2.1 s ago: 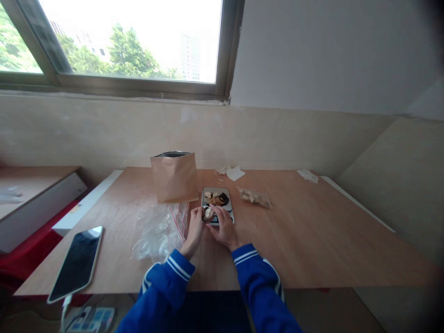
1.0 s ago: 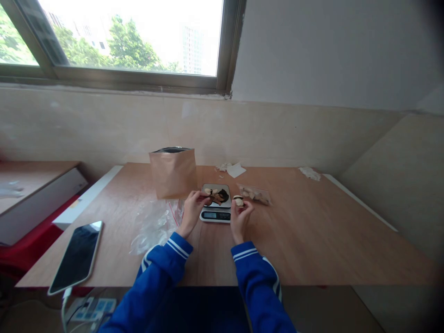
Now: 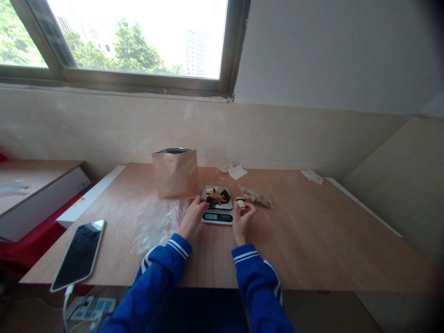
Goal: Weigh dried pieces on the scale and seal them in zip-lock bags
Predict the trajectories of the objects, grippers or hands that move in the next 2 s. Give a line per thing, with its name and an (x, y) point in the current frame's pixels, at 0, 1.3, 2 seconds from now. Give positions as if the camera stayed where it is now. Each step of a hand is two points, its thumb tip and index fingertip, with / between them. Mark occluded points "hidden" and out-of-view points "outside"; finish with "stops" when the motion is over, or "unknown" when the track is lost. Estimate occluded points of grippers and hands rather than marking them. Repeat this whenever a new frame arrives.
left hand: (209, 207)/(211, 207) (205, 200)/(207, 199) (203, 200)/(201, 199)

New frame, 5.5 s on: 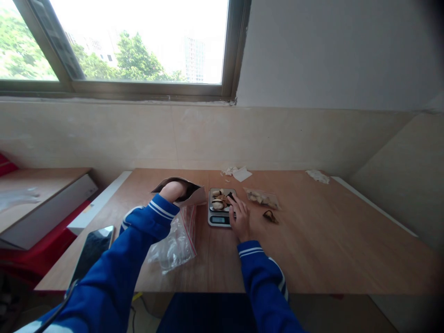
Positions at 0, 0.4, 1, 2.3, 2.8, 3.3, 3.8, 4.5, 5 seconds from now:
brown paper pouch: hidden hidden (190, 189) (188, 181) (184, 179) stops
clear zip-lock bag: hidden hidden hidden hidden (175, 238) (175, 238) (176, 231) (194, 210) (196, 212)
dark flat dried piece: hidden hidden (188, 178) (167, 229) (162, 234) (213, 231) (259, 228) stops
right hand: (231, 207)/(226, 197) (224, 211)/(219, 205) (242, 205)/(235, 202) (234, 206)/(231, 199) (160, 246)/(158, 232) (242, 218)/(239, 213) (225, 233)/(221, 224) (223, 210)/(224, 200) (217, 205)/(221, 197)

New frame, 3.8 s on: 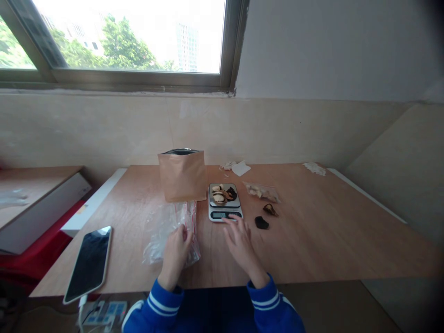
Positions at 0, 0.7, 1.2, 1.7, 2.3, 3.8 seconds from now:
clear zip-lock bag: (178, 229) (196, 208) (198, 209) (195, 210) hidden hidden
pale round dried piece: (219, 198) (219, 198) (219, 199) (204, 205) (202, 205) hidden
bunch of brown dried pieces: (229, 193) (229, 193) (229, 193) (229, 193) (229, 193) (214, 209)
left hand: (189, 230)/(190, 237) (189, 203)/(192, 212) (192, 205)/(196, 211) (192, 208)/(199, 205) unknown
right hand: (227, 229)/(223, 219) (224, 206)/(225, 196) (217, 201)/(222, 193) (200, 210)/(199, 198) (202, 205)/(199, 198) (212, 214)/(207, 211)

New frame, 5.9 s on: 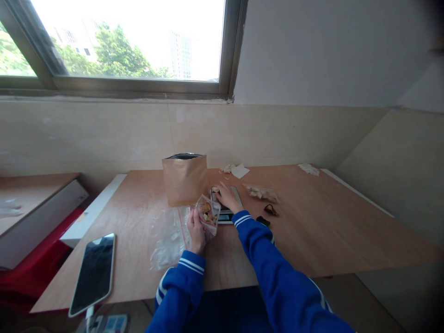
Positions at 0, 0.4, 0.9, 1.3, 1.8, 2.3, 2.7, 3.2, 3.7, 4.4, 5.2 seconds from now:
clear zip-lock bag: (207, 215) (207, 215) (208, 216) (208, 217) (213, 213) (219, 222) (220, 228) (224, 224) stops
bunch of brown dried pieces: (207, 215) (207, 215) (208, 217) (209, 219) (214, 216) (222, 225) (220, 230) (226, 227) stops
small pale dried piece: (216, 191) (219, 191) (213, 202) (208, 213) hidden hidden hidden hidden hidden hidden hidden
right hand: (218, 193)/(214, 186) (215, 185)/(214, 185) (212, 198)/(210, 196) (207, 241)/(210, 204) (224, 210)/(216, 207) (230, 210)/(225, 212) (232, 215)/(230, 217) (244, 211)/(241, 213) (247, 211)/(243, 210) (247, 212)/(244, 212) (243, 214)/(242, 213)

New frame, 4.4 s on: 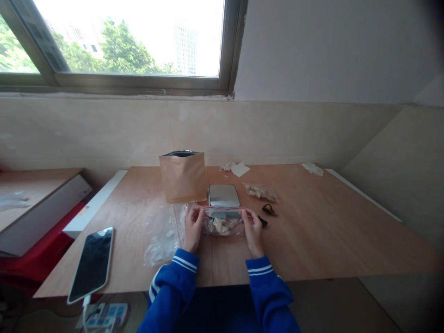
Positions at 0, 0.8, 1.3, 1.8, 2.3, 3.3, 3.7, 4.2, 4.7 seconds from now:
clear zip-lock bag: (223, 222) (222, 223) (222, 223) (222, 224) (223, 226) (221, 230) stops
bunch of brown dried pieces: (223, 226) (222, 226) (222, 227) (222, 228) (223, 229) (222, 233) stops
right hand: (243, 211)/(241, 211) (239, 212)/(239, 211) (236, 213)/(235, 213) (234, 214)/(233, 213) (234, 215)/(232, 215) (228, 219)/(227, 219) (227, 219)/(227, 220) (225, 218)/(222, 218) (225, 218)/(221, 223)

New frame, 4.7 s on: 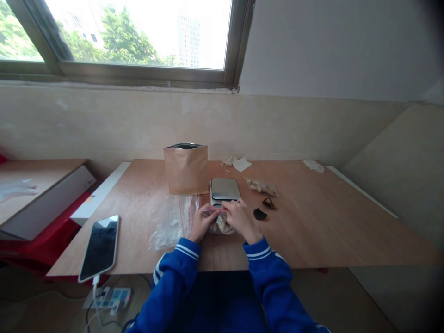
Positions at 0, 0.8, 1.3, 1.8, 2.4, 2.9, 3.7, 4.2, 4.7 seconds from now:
clear zip-lock bag: (221, 221) (220, 217) (222, 220) (226, 217) (264, 190) (268, 191) stops
curled brown dried piece: (269, 203) (269, 203) (269, 203) (269, 203) (267, 201) (266, 200) (234, 186) (219, 185) (219, 185)
dark flat dried piece: (260, 215) (260, 215) (260, 215) (260, 215) (260, 215) (260, 212) (237, 177) (234, 184) (234, 185)
bunch of brown dried pieces: (222, 225) (222, 222) (222, 224) (226, 222) (263, 194) stops
left hand: (220, 211)/(220, 211) (216, 208)/(217, 209) (201, 202)/(211, 210) (193, 201)/(208, 207) (201, 201)/(213, 212) (202, 201)/(214, 213) (202, 201)/(211, 213) (205, 203)/(213, 216) (202, 176)/(210, 180)
right hand: (227, 209)/(222, 214) (227, 208)/(229, 212) (235, 209)/(232, 212) (243, 200)/(240, 207) (265, 188)/(270, 182) (255, 206)/(262, 197) (232, 177)/(231, 174) (231, 181)/(232, 176) (250, 188)/(246, 186)

